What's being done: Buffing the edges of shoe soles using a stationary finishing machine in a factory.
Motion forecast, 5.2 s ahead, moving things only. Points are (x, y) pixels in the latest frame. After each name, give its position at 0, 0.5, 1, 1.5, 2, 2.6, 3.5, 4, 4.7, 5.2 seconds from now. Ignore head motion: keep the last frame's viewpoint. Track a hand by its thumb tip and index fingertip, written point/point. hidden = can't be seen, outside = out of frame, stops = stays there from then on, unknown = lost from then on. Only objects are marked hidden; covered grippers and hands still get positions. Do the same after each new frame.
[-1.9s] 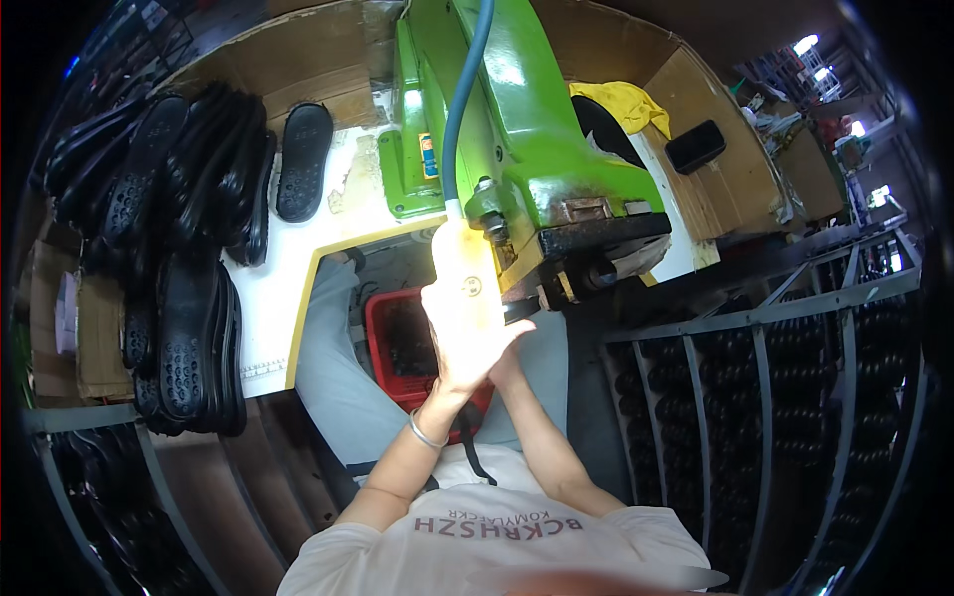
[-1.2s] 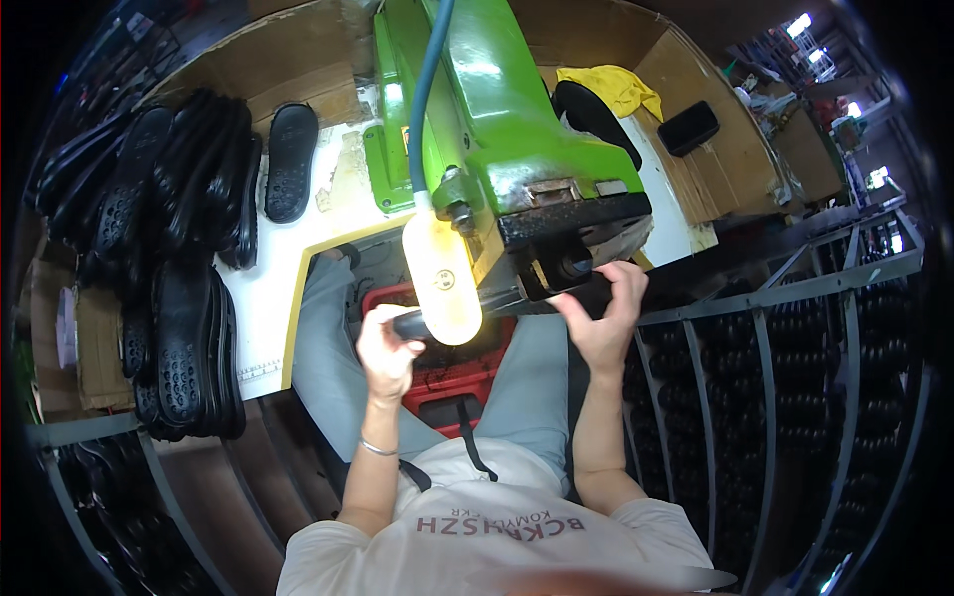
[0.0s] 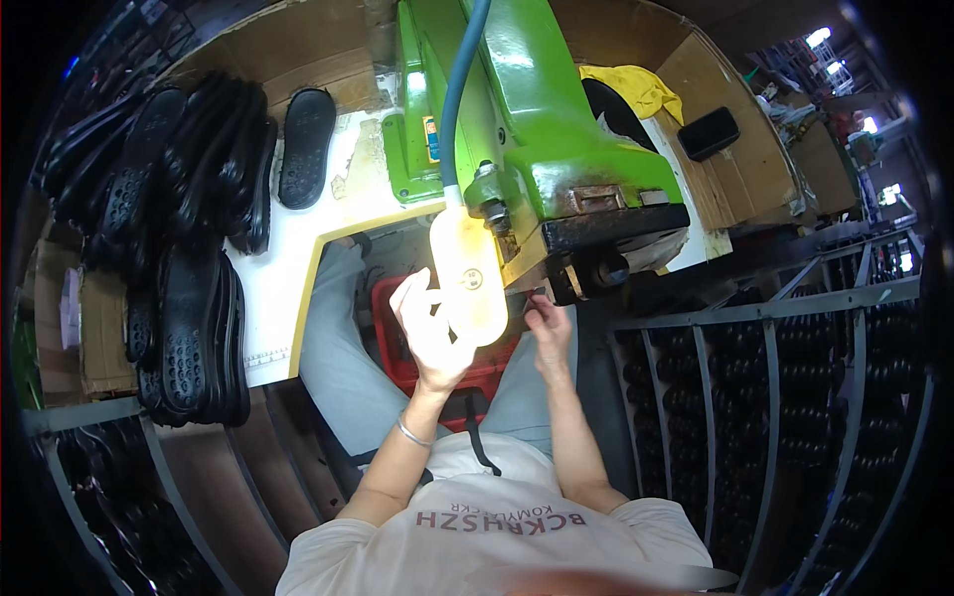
black shoe sole: (514, 302) (514, 358) (551, 366) (646, 197) (644, 175) (674, 275) (647, 186) (656, 169) (657, 156) (657, 156)
black shoe sole: (306, 146) (306, 146) (306, 146) (306, 146) (306, 146) (306, 146) (306, 146) (282, 158) (503, 312) (466, 312)
left hand: (493, 320)/(443, 288) (501, 414)/(515, 406) (495, 329)/(485, 341) (279, 287)/(291, 283) (329, 197)/(303, 172) (488, 297)/(485, 297) (402, 274)/(382, 250) (343, 236)/(321, 206) (450, 359)/(434, 325) (418, 335)/(391, 315)
right hand: (525, 313)/(536, 299) (525, 340)/(512, 322) (544, 398)/(544, 354) (635, 216)/(648, 196) (646, 200)/(659, 191) (664, 312)/(673, 292) (649, 215)/(659, 200) (656, 211)/(667, 197) (563, 297)/(591, 256) (537, 289)/(576, 248)

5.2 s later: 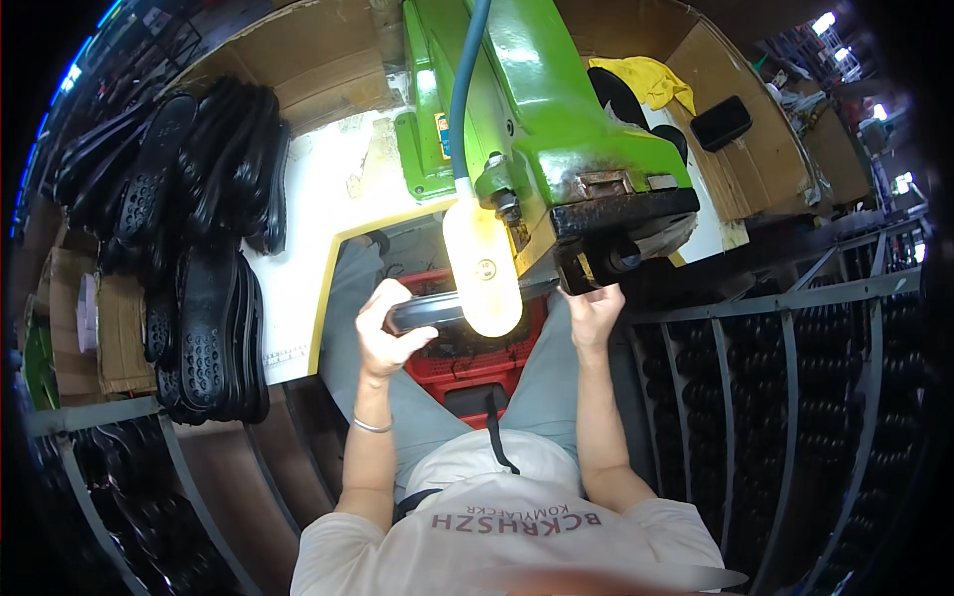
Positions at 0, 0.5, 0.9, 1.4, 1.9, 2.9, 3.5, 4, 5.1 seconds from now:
black shoe sole: (484, 302) (500, 301) (501, 290) (538, 290) (514, 295) (527, 290) (457, 304) (541, 288) (512, 294)
left hand: (438, 329)/(412, 309) (449, 309)/(436, 291) (486, 305)/(472, 285) (507, 303)/(486, 291) (421, 317)/(397, 302) (480, 306)/(441, 298) (425, 329)/(404, 322) (528, 303)/(490, 255) (501, 309)/(479, 284)
right hand: (556, 282)/(594, 242) (494, 302)/(540, 258) (494, 298)/(505, 267) (590, 290)/(614, 273) (576, 293)/(612, 255) (595, 286)/(634, 253) (516, 306)/(537, 268) (615, 289)/(648, 260) (511, 300)/(522, 272)

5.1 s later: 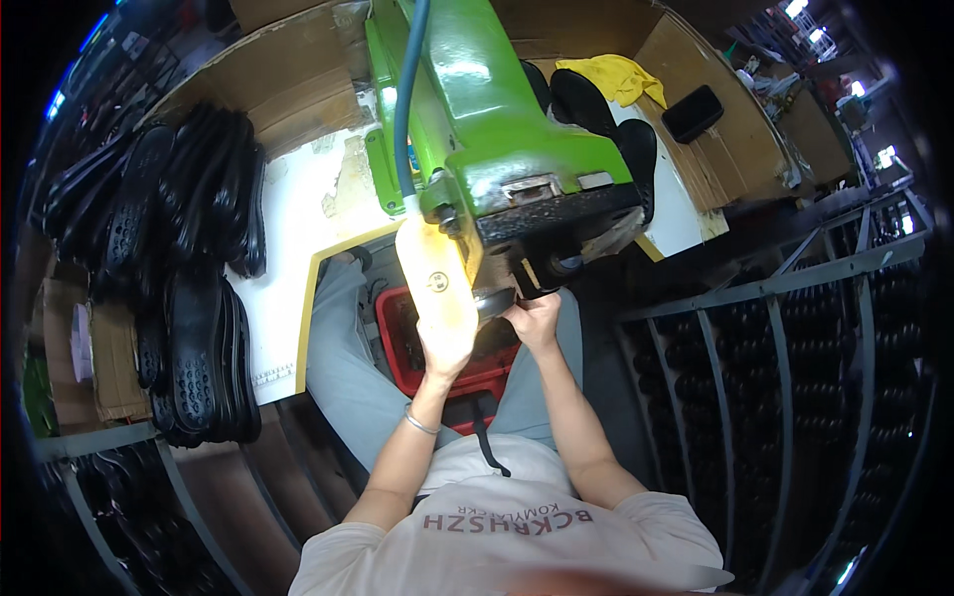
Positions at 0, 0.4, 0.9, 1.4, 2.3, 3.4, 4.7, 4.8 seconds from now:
black shoe sole: (492, 301) (517, 303) (469, 309) (588, 271) (593, 97) stops
black shoe sole: (195, 352) (195, 352) (195, 352) (195, 352) (195, 352) (195, 352) (490, 298) (484, 303)
left hand: (483, 316)/(460, 293) (491, 319)/(461, 299) (387, 345)/(361, 316) (539, 380)/(519, 351) (371, 419)/(354, 437) (202, 353)/(196, 347) (425, 337)/(402, 316) (401, 340)/(379, 320)
right hand: (490, 306)/(501, 278) (563, 286)/(580, 278) (511, 307)/(547, 287) (615, 330)/(633, 274) (653, 203)/(653, 191) (528, 316)/(526, 309) (555, 284)/(591, 247) (535, 287)/(574, 246)

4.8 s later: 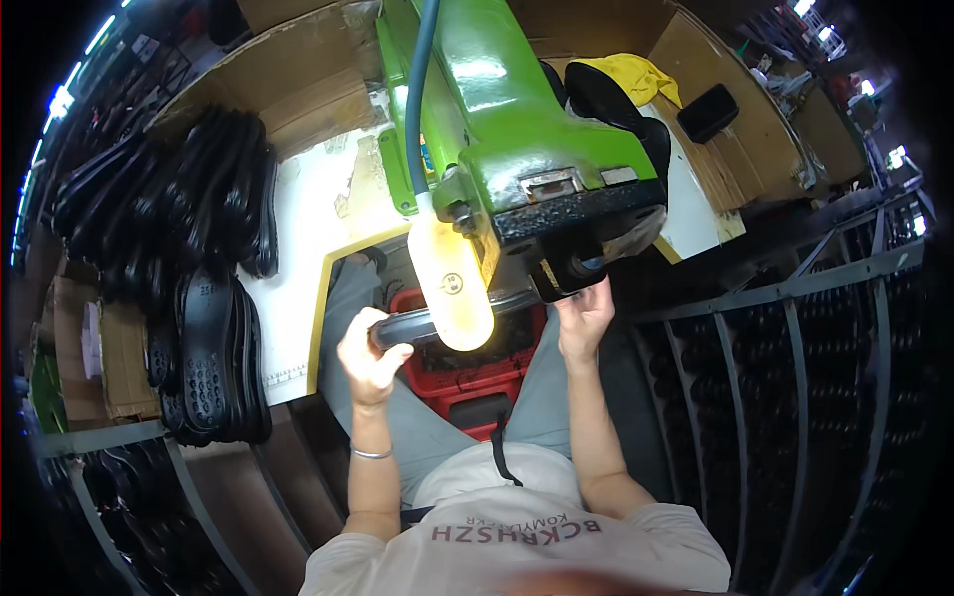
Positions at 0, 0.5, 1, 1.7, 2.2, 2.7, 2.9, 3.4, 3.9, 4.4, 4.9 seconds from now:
black shoe sole: (496, 305) (467, 314) (502, 302) (508, 297) (437, 321) (518, 291) (505, 296) (442, 308) (499, 308) (525, 298) (516, 352)
left hand: (412, 343)/(389, 324) (427, 335)/(414, 319) (487, 316)/(469, 300) (429, 325)/(406, 313) (391, 341)/(367, 332) (477, 309)/(458, 299) (442, 323)/(415, 317) (414, 336)/(400, 322) (506, 316)/(479, 301) (457, 337)/(432, 308) (491, 389)/(502, 377)
right hand: (548, 289)/(588, 247) (483, 312)/(524, 269) (515, 309)/(514, 284) (574, 297)/(615, 256) (518, 317)/(554, 282) (610, 286)/(650, 253) (575, 293)/(614, 255) (502, 307)/(523, 272) (518, 296)/(525, 277) (575, 291)/(607, 277) (551, 357)/(571, 308)

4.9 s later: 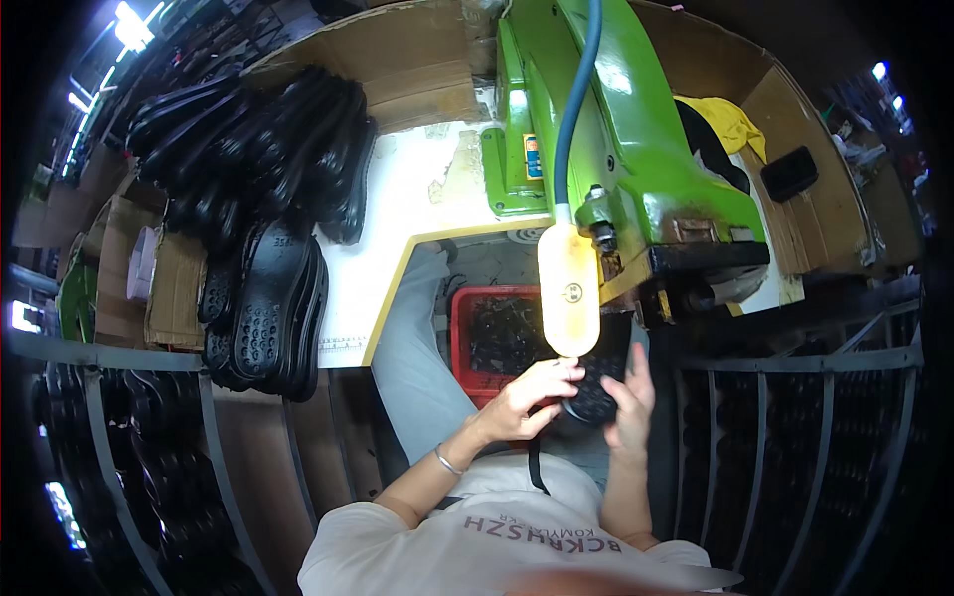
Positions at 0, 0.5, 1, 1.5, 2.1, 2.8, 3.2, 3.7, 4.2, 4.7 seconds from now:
black shoe sole: (599, 367) (773, 264) (768, 245) stops
black shoe sole: (358, 183) (362, 188) (501, 319) (592, 319) (522, 319) (577, 317) (597, 314) (543, 323) (611, 313) (523, 320)
left hand: (550, 398)/(565, 389) (364, 220)/(345, 208) (457, 357)/(446, 339) (526, 346)/(520, 321) (474, 326)/(469, 306) (554, 323)/(539, 312) (543, 336)/(530, 304) (465, 335)/(449, 318) (570, 323)/(547, 306) (472, 336)/(440, 328)
right hand: (612, 380)/(639, 338) (772, 285)/(789, 269) (648, 322)/(669, 288) (640, 317)/(683, 286) (579, 318)/(609, 292) (608, 326)/(617, 306) (663, 321)/(703, 299) (596, 337)/(638, 306) (666, 324)/(711, 303) (580, 329)/(612, 300)

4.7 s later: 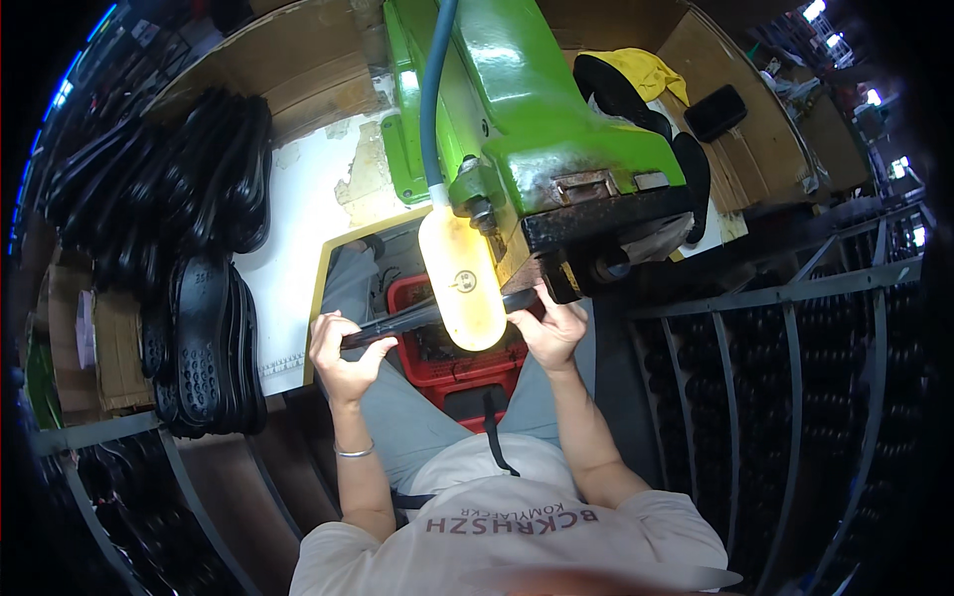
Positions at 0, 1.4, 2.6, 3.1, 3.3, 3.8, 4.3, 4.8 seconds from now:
black shoe sole: (440, 313) (459, 313) (518, 322) (693, 187) stops
black shoe sole: (200, 340) (200, 340) (200, 340) (200, 340) (207, 327) (249, 362) (535, 306) (458, 308)
left hand: (398, 337)/(363, 337) (393, 343)/(371, 316) (468, 383)/(431, 361) (241, 384)/(214, 375) (218, 390)/(197, 380) (268, 416)/(239, 422) (457, 327)/(442, 316) (384, 326)/(379, 314)
right hand: (505, 308)/(531, 272) (513, 309)/(539, 283) (528, 320)/(556, 268) (703, 205)/(705, 188) (705, 206)/(703, 197) (667, 273)/(676, 263) (592, 304)/(634, 249) (520, 299)/(582, 237)

